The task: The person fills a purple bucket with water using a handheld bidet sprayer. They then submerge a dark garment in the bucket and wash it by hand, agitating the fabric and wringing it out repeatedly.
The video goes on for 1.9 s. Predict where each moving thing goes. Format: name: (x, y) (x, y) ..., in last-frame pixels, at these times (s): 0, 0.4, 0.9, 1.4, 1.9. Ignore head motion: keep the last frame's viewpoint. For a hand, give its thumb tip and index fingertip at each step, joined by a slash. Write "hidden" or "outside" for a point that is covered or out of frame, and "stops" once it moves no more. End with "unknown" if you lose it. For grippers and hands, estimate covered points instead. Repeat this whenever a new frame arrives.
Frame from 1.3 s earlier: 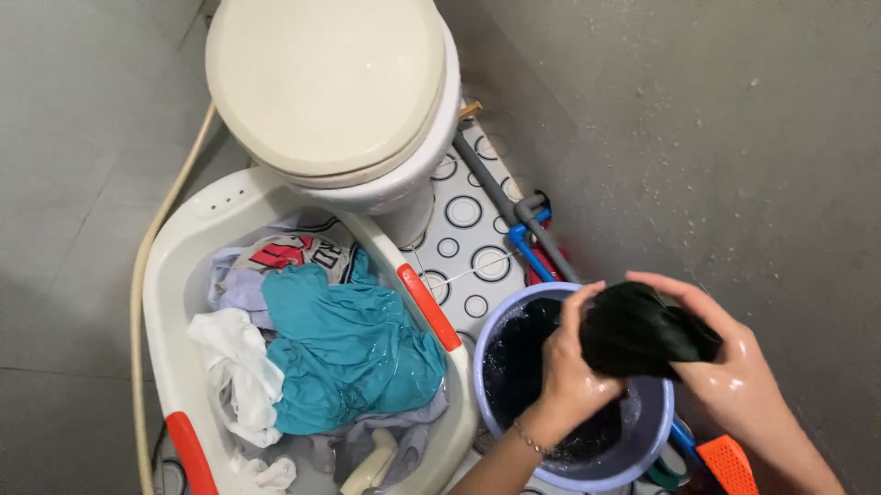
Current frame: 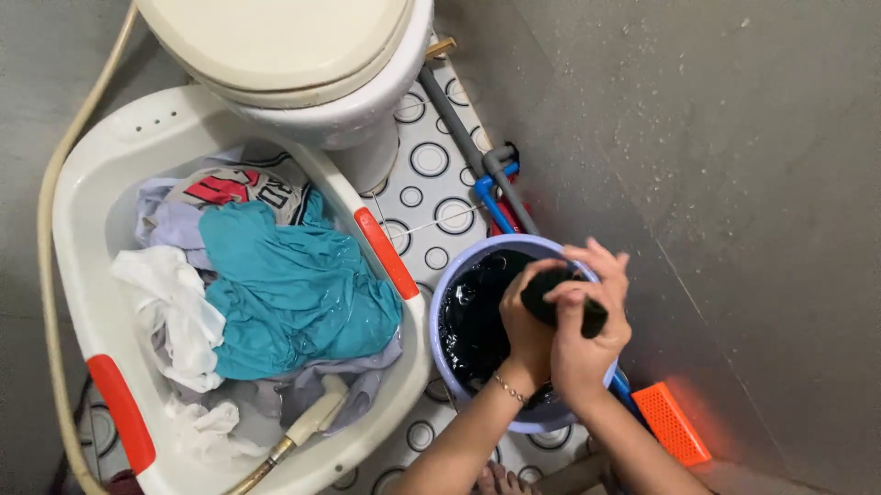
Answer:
dark wet garment: (562, 300) (579, 300) (521, 237) (568, 270) (574, 306)
left hand: (579, 287)/(562, 269) (582, 311)/(573, 307) (527, 280)/(524, 280) (551, 305)/(536, 285) (580, 313)/(568, 314)
right hand: (569, 290)/(548, 297) (650, 229)/(610, 296) (563, 230)/(553, 190) (612, 231)/(605, 231) (626, 241)/(591, 309)

